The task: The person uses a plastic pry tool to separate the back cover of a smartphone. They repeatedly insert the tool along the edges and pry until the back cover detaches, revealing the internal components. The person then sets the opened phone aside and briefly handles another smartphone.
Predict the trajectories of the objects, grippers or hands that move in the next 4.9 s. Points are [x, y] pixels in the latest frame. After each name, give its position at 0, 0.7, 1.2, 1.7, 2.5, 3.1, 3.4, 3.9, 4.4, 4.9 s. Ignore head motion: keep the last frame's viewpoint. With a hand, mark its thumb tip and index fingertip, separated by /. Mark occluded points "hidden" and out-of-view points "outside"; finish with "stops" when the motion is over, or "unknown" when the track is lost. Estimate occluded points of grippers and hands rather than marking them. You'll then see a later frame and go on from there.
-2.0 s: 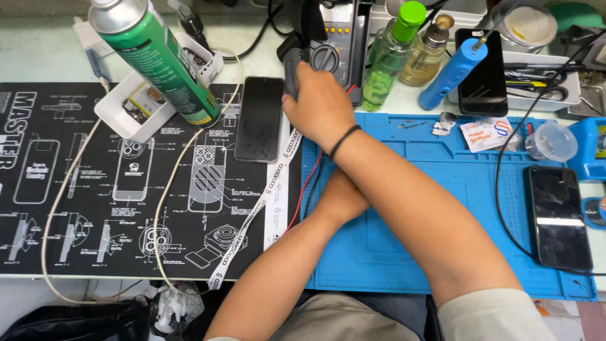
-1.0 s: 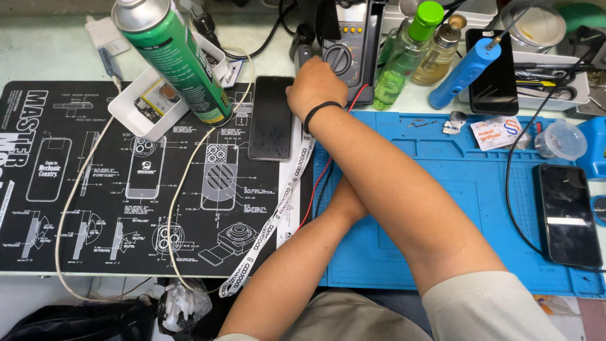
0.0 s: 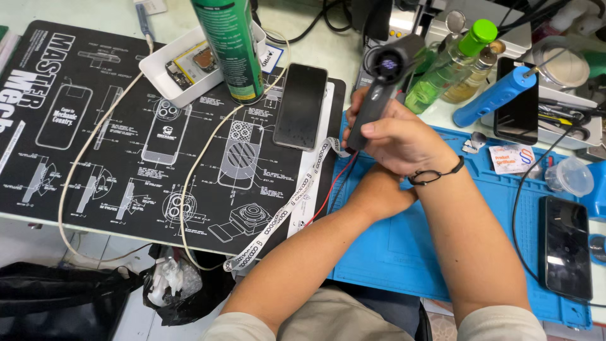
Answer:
black handheld fan with lanyard: [379, 87] [153, 113] [143, 115] [151, 121] hidden hidden hidden [353, 144] stops
blue-backed smartphone: hidden hidden hidden hidden outside outside outside [464, 161] [433, 172] [480, 195]
left hand: [422, 190]/[413, 175] [432, 189]/[426, 166] [433, 191]/[426, 169] [428, 187]/[419, 165] [428, 193]/[421, 172] [426, 192]/[418, 168] [429, 193]/[420, 170] [449, 174]/[449, 163] [431, 157]/[436, 149] [462, 208]/[459, 193]
right hand: [368, 130]/[356, 106] [167, 160]/[142, 118] [166, 152]/[150, 120] [194, 148]/[176, 104] outside outside outside [440, 197]/[501, 165] [449, 203]/[464, 183] [501, 196]/[511, 183]

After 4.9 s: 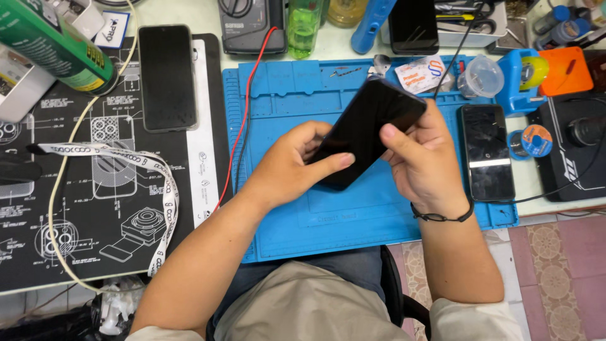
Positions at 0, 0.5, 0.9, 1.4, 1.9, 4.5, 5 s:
blue-backed smartphone: [365, 134] [364, 151] [289, 163] [270, 155] [248, 145] [264, 190] [274, 193]
left hand: [347, 155]/[347, 137] [328, 149]/[319, 114] [307, 184]/[310, 178] [290, 178]/[294, 176] [273, 171]/[273, 175] [286, 197]/[253, 158] [302, 208]/[277, 164]
right hand: [385, 129]/[395, 109] [378, 170]/[383, 145] [340, 198]/[334, 175] outside outside unknown

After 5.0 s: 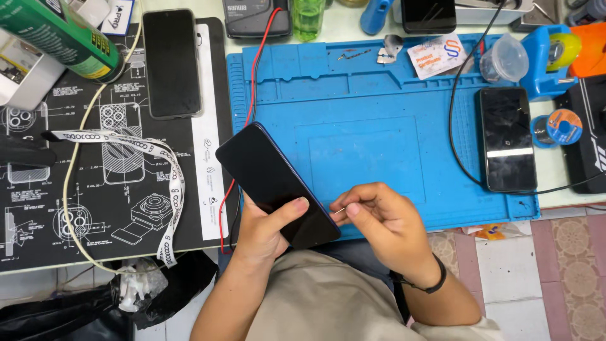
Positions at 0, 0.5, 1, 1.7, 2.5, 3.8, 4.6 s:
blue-backed smartphone: [276, 187] [283, 190] [281, 208] [290, 174] [282, 173] [299, 162] [297, 148]
SIM ejector pin: [338, 211] [336, 226] [384, 169] [396, 99] stops
small clear plastic cup: [504, 60] [504, 60] [504, 60] [521, 37] hidden hidden hidden
left hand: [304, 203]/[281, 156] [312, 205]/[283, 159] [310, 207]/[281, 164] [316, 182]/[291, 151] [301, 181]/[275, 149] [311, 171]/[286, 137] [308, 152]/[290, 134]
right hand: [351, 207]/[344, 203] [345, 223]/[345, 218] [386, 173]/[385, 167] [486, 58]/[522, 14] unknown

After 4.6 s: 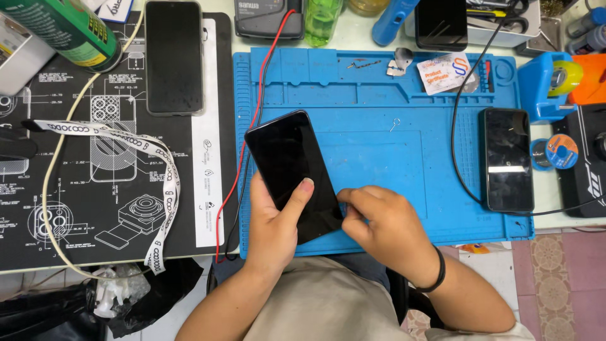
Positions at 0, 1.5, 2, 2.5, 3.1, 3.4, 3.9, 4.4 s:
blue-backed smartphone: [294, 177] [289, 183] [291, 184] [293, 185] [301, 190] [308, 195] [309, 197] [313, 200]
left hand: [306, 184]/[288, 160] [310, 193]/[279, 156] [314, 197]/[287, 164] [318, 200]/[290, 165] [324, 203]/[298, 168] [327, 204]/[303, 170] [330, 211]/[310, 174] [333, 215]/[314, 179]
right hand: [348, 211]/[342, 197] [353, 178]/[343, 167] [346, 231]/[337, 217] [344, 235]/[340, 224] [344, 235]/[338, 213] [347, 226]/[335, 211] [346, 215]/[332, 196] [347, 211]/[333, 187]

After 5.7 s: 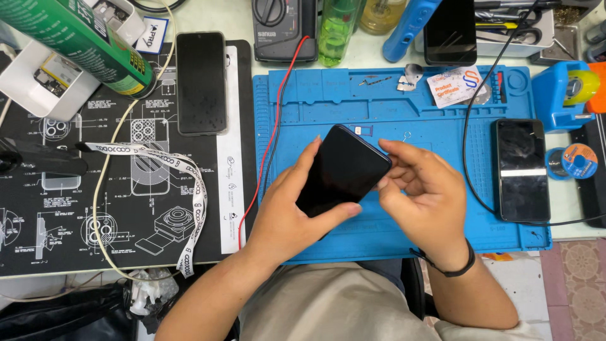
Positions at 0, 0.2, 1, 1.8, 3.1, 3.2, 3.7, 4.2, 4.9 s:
blue-backed smartphone: [343, 172] [346, 174] [340, 191] [326, 198] [334, 195] [335, 194] [336, 196] [344, 198] [321, 206]
thin rounded gray pry tool: [413, 71] [413, 71] [413, 71] [419, 80] [428, 173] [427, 172] [432, 174] [419, 196] [393, 206]
left hand: [353, 216]/[319, 144] [363, 215]/[329, 136] [344, 232]/[331, 164] [347, 239]/[330, 195] [358, 226]/[327, 191] [358, 226]/[326, 189] [360, 225]/[329, 192] [354, 223]/[335, 194] [344, 226]/[343, 202]
right hand: [383, 183]/[384, 149] [379, 190]/[383, 154] [394, 204]/[381, 191] [419, 82]/[426, 78] [436, 192]/[434, 170] [438, 191]/[434, 169] [427, 189]/[440, 167] [408, 212]/[419, 178] [386, 218]/[392, 202]

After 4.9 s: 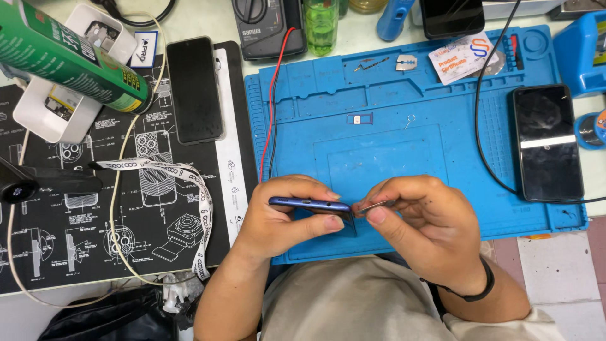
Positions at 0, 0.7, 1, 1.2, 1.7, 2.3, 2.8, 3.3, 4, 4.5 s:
blue-backed smartphone: [311, 206] [328, 214] [335, 218] [338, 217] [337, 212] [340, 215] [337, 213] [339, 216] [339, 213] [335, 211]
thin rounded gray pry tool: [373, 206] [371, 214] [371, 221] [361, 220] [358, 213] [337, 224] [315, 222] [320, 233] [288, 239] [279, 243]
left hand: [335, 224]/[333, 200] [352, 233]/[353, 207] [358, 239]/[360, 212] [360, 236]/[361, 211] [360, 230]/[357, 207] [364, 234]/[357, 211] [361, 227]/[360, 203] [363, 235]/[361, 214] [360, 228]/[355, 210] [359, 232]/[355, 213]
right hand: [376, 214]/[381, 198] [381, 218]/[393, 202] [385, 220]/[394, 204] [388, 218]/[400, 209] [390, 215]/[398, 198] [381, 215]/[377, 196] [366, 213]/[358, 211] [367, 223]/[365, 207] [348, 217]/[344, 213] [343, 219]/[338, 214]

